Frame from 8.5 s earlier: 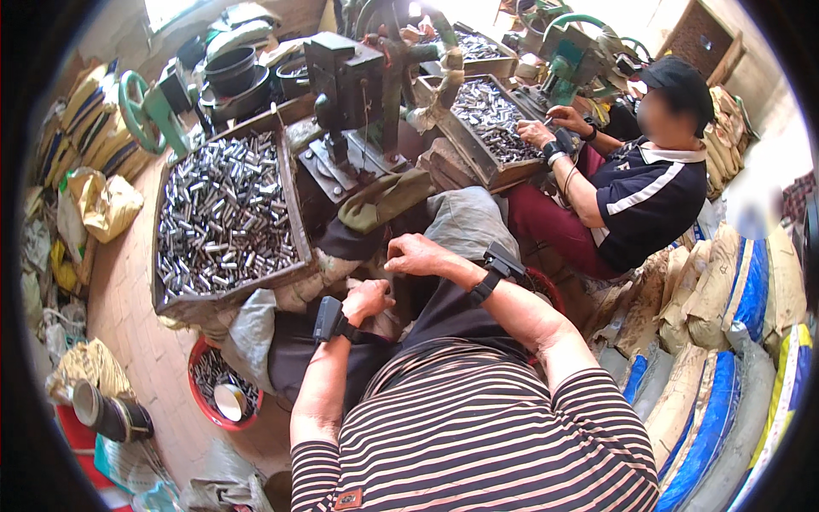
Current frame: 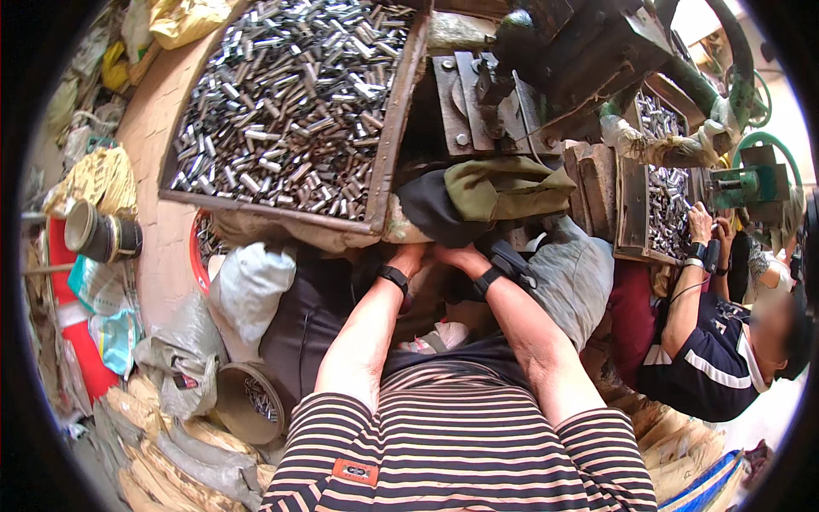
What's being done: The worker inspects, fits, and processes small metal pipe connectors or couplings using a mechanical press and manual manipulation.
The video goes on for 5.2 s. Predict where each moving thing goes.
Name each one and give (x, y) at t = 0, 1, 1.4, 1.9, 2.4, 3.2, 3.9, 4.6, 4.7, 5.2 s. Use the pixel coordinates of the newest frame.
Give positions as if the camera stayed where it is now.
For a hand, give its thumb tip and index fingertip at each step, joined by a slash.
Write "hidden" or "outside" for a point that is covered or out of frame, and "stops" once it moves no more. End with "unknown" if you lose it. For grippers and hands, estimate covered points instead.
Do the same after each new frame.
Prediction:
small steel tube: hidden hidden hidden (285, 179) (336, 194) (343, 183) (336, 176) (338, 166) (334, 163) (315, 167)
short steel sleeve: hidden hidden hidden (343, 167) (363, 193) (388, 201) hidden hidden hidden hidden
left hand: (429, 228)/(434, 226) (285, 198)/(272, 192) (293, 191)/(279, 185) (286, 189)/(289, 180) (318, 192)/(326, 187) (331, 184)/(337, 176) (334, 178)/(335, 173) (335, 170)/(339, 163) (330, 168)/(334, 159) (315, 169)/(314, 166)
right hand: (425, 243)/(429, 226) (359, 202)/(365, 194) (327, 175)/(330, 175) (344, 170)/(346, 162) (373, 183)/(371, 190) (402, 191)/(397, 186) (601, 170)/(605, 170) (564, 170)/(565, 170) (532, 171)/(535, 169) (376, 128)/(384, 123)

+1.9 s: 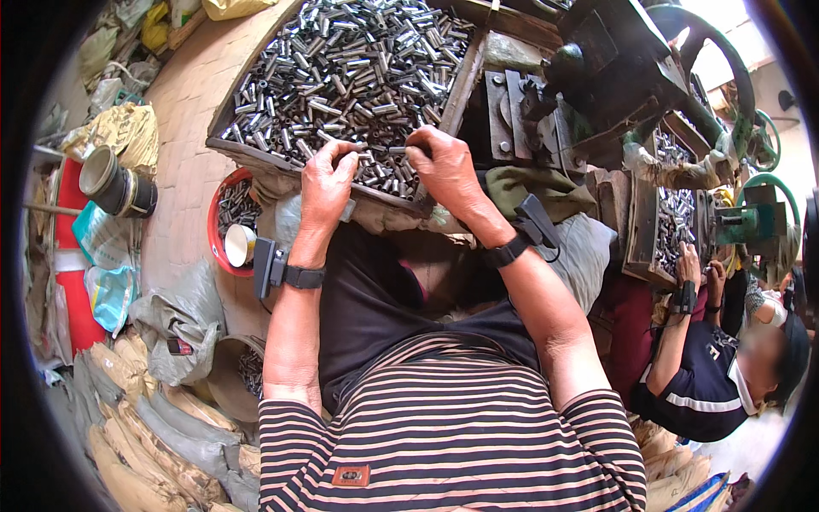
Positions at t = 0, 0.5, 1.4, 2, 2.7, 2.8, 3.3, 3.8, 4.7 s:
small steel tube: (354, 147) (404, 169) (410, 161) (402, 155) (406, 147) (403, 144) (386, 142) (385, 138) (423, 162)
short steel sleeve: (412, 148) (428, 173) (449, 185) hidden hidden hidden hidden hidden hidden
short steel sleeve: hidden hidden hidden hidden hidden hidden hidden (432, 102) (442, 164)
left hand: (354, 156)/(357, 149) (389, 163)/(396, 160) (400, 159)/(405, 154) (401, 156)/(401, 153) (403, 150)/(406, 144) (399, 147)/(403, 140) (387, 144)/(385, 141) (383, 142)/(381, 138) (408, 162)/(414, 154)
right hand: (413, 150)/(415, 144) (440, 166)/(435, 172) (465, 177)/(459, 174) (623, 196)/(626, 197) (594, 190)/(594, 191) (569, 185)/(571, 184) (447, 122)/(454, 119) (429, 111)/(439, 102) (454, 164)/(453, 164)

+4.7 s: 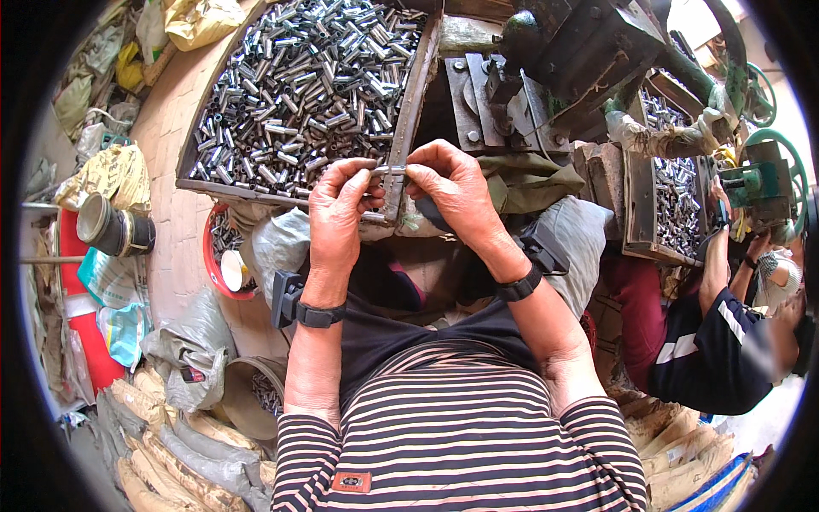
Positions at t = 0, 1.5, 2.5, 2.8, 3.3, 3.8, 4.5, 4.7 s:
small steel tube: (379, 170) (393, 199) hidden hidden hidden hidden hidden hidden
short steel sleeve: (398, 169) (403, 199) hidden hidden hidden hidden hidden hidden
small steel tube: hidden hidden hidden hidden (337, 148) (366, 158) (372, 165) (369, 165)
short steel sleeve: hidden hidden hidden (359, 113) (378, 145) (382, 153) (384, 162) (386, 162)
left hand: (362, 173)/(369, 163) (385, 193)/(394, 187) (338, 152)/(327, 144) (342, 153)/(331, 145) (327, 146)/(326, 148) (355, 154)/(357, 154) (361, 160)/(359, 163) (358, 163)/(358, 160)
right hand: (410, 167)/(411, 167) (415, 196)/(413, 194) (360, 118)/(367, 104) (359, 118)/(368, 107) (391, 133)/(390, 128) (396, 143)/(395, 144) (394, 157)/(397, 159) (400, 156)/(402, 157)

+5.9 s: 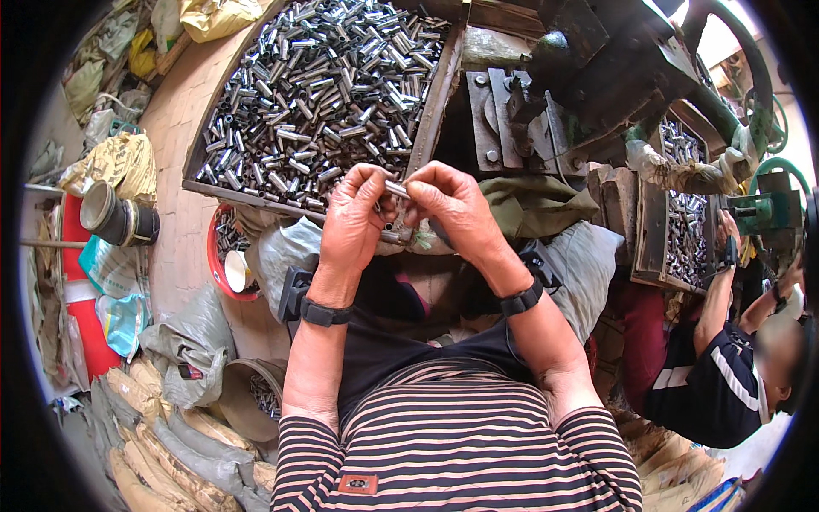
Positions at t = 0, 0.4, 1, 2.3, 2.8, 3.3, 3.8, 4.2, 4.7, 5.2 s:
short steel sleeve: hidden (403, 106) (406, 142) (409, 193) (423, 188) (424, 189) (416, 203) hidden hidden hidden
small steel tube: hidden hidden hidden (392, 187) (403, 193) (408, 190) (409, 203) hidden hidden hidden
left hand: (371, 173)/(380, 175) (333, 160)/(340, 153) (361, 175)/(350, 168) (377, 184)/(381, 176) (387, 191)/(390, 182) (390, 186)/(394, 182) (400, 198)/(408, 194) (303, 165)/(317, 160) (333, 176)/(333, 168) (347, 186)/(333, 177)
right hand: (414, 186)/(410, 189) (406, 115)/(416, 105) (419, 146)/(421, 139) (425, 190)/(421, 185) (437, 179)/(438, 183) (436, 175)/(434, 196) (423, 190)/(425, 214) (421, 185)/(429, 198) (407, 192)/(419, 188) (382, 184)/(396, 180)

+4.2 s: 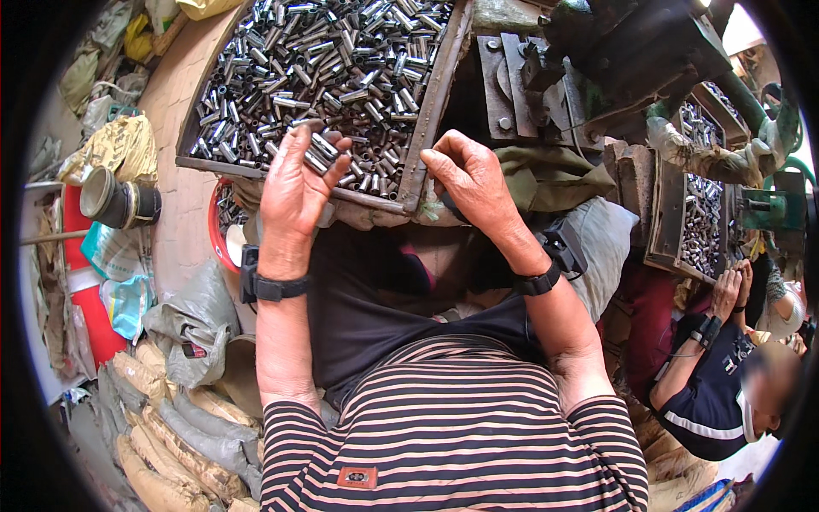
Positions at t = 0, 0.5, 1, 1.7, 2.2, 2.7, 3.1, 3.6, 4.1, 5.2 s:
press handwheel with cloth-wrapped rim: (758, 151) (758, 151) (758, 151) (758, 151) (758, 151) (758, 151) (758, 151) (758, 151) (758, 151) (775, 126)
small steel tube: hidden hidden hidden hidden (336, 136) (320, 143) (368, 157) (448, 168) (513, 179) hidden
short steel sleeve: hidden hidden hidden hidden hidden (371, 108) (397, 156) (466, 174) (533, 186) hidden
left hand: (299, 133)/(314, 127) (333, 144)/(333, 135) (348, 154)/(332, 145) (347, 146)/(337, 139) (331, 140)/(333, 139) (296, 153)/(298, 147) (351, 158)/(357, 150) (435, 166)/(439, 159) (506, 176)/(507, 172) (513, 65)/(510, 68)
right hand: (427, 152)/(436, 166) (412, 160)/(425, 155) (384, 151)/(399, 147) (371, 135)/(374, 134) (357, 143)/(360, 141) (369, 140)/(370, 135) (419, 155)/(418, 152) (487, 174)/(485, 168) (548, 190)/(545, 188) (752, 112)/(755, 112)

